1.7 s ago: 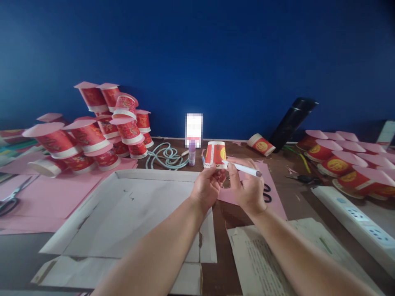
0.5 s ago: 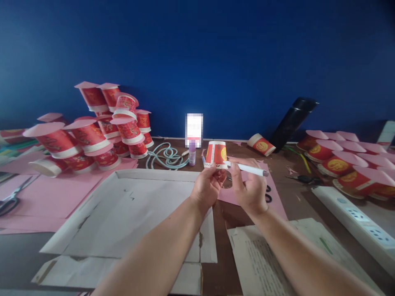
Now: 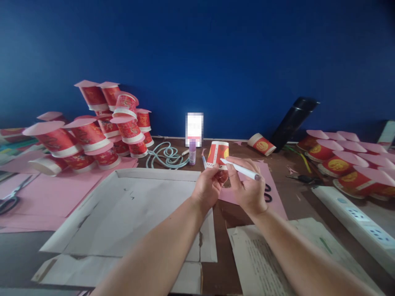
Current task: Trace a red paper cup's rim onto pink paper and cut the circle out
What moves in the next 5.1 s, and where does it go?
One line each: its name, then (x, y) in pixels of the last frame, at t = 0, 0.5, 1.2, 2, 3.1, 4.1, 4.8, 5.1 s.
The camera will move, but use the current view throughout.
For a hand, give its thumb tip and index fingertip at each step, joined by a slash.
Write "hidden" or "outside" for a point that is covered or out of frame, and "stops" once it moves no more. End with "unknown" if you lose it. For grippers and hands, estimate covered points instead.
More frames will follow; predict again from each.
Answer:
red paper cup with gold emblem: (218, 154) (219, 154) (220, 155) (220, 156) (219, 156) (230, 157) (217, 150) (217, 151)
white marker pen: (241, 169) (239, 170) (239, 170) (242, 168) (250, 168) (248, 167) (245, 173) (240, 170)
left hand: (219, 164)/(218, 164) (220, 164)/(220, 163) (221, 164)/(220, 165) (221, 165)/(221, 164) (217, 164)/(218, 163) (234, 171)/(234, 167) (219, 162)/(220, 166) (219, 162)/(218, 166)
right hand: (230, 166)/(226, 160) (229, 166)/(225, 160) (227, 166)/(224, 163) (229, 165)/(226, 163) (236, 164)/(231, 159) (238, 157)/(233, 153) (233, 168)/(231, 157) (229, 168)/(226, 162)

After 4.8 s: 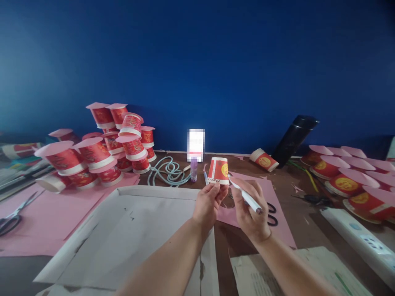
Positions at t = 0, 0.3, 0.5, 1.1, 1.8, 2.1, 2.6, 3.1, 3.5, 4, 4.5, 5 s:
red paper cup with gold emblem: (218, 170) (218, 171) (219, 170) (219, 170) (220, 170) (219, 170) (221, 172) (223, 172) (228, 172) (222, 167) stops
white marker pen: (247, 197) (242, 193) (242, 193) (243, 193) (243, 193) (247, 195) (236, 198) (226, 200) (235, 199) (237, 201) (247, 195) (248, 191)

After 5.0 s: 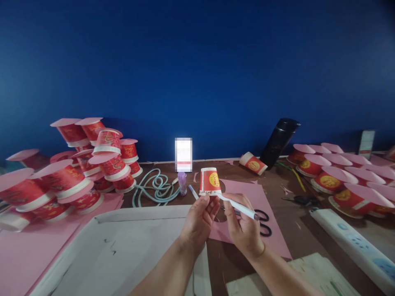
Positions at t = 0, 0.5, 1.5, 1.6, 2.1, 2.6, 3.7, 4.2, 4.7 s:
red paper cup with gold emblem: (210, 181) (211, 181) (212, 182) (212, 182) (212, 182) (212, 183) (212, 182) (223, 187) (214, 184)
white marker pen: (238, 206) (238, 206) (238, 205) (238, 205) (240, 206) (239, 206) (246, 200) (240, 198) (242, 213)
left hand: (207, 196)/(209, 196) (209, 197)/(211, 195) (207, 196)/(209, 194) (207, 196)/(209, 195) (206, 195)/(208, 195) (206, 196)/(207, 195) (205, 195)/(209, 195) (219, 202)/(221, 201) (212, 198)/(214, 200)
right hand: (228, 204)/(223, 196) (226, 204)/(222, 196) (227, 204)/(223, 197) (226, 204)/(222, 197) (227, 204)/(223, 197) (226, 204)/(222, 198) (237, 195)/(234, 185) (227, 193)/(232, 185) (229, 206)/(226, 195)

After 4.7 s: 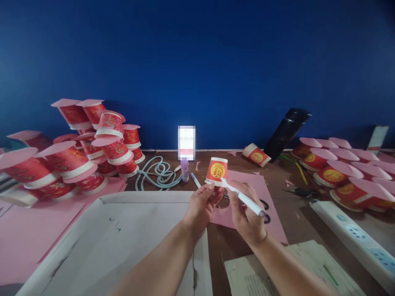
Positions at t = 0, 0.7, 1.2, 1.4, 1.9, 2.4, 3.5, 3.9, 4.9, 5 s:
red paper cup with gold emblem: (217, 172) (217, 171) (217, 171) (217, 171) (217, 171) (217, 172) (216, 172) (217, 172) (224, 176) (221, 173)
white marker pen: (245, 199) (239, 194) (238, 195) (242, 195) (241, 193) (240, 193) (241, 193) (241, 193) (241, 188) (247, 186)
left hand: (214, 185)/(216, 187) (214, 185)/(215, 188) (213, 185)/(215, 188) (214, 185)/(215, 187) (213, 185)/(215, 187) (213, 185)/(215, 187) (212, 185)/(213, 187) (213, 185)/(213, 187) (220, 188)/(223, 190) (217, 186)/(220, 188)
right hand: (232, 193)/(229, 182) (226, 191)/(222, 186) (226, 192)/(221, 186) (228, 192)/(224, 186) (228, 190)/(224, 186) (228, 191)/(223, 187) (228, 190)/(223, 185) (228, 190)/(223, 186) (228, 180)/(235, 175) (235, 180)/(244, 171)

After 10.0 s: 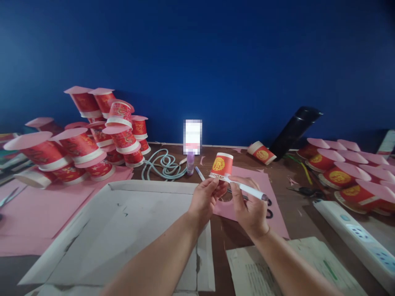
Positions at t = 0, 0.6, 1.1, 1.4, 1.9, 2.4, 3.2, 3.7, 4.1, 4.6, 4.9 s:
red paper cup with gold emblem: (222, 166) (222, 167) (221, 165) (222, 164) (231, 170) (232, 170) (224, 176) (234, 170) (235, 170) (231, 171) (234, 173)
white marker pen: (248, 189) (246, 188) (248, 188) (247, 184) (247, 183) (251, 184) (246, 188) (249, 186) (251, 185) (253, 183) (255, 184)
left hand: (220, 178)/(219, 180) (220, 178)/(220, 180) (219, 176)/(221, 179) (221, 178)/(224, 179) (231, 184)/(234, 188) (212, 174)/(224, 178) (214, 178)/(222, 174) (224, 186)/(227, 182) (222, 182)/(226, 183) (234, 186)/(237, 189) (240, 190)/(241, 193)
right hand: (233, 184)/(228, 178) (232, 184)/(228, 179) (239, 181)/(237, 174) (233, 177)/(239, 169) (234, 172)/(238, 169) (238, 173)/(233, 171) (232, 179)/(229, 170) (244, 170)/(230, 173) (246, 170)/(231, 174) (241, 172)/(237, 166) (241, 173)/(235, 168)

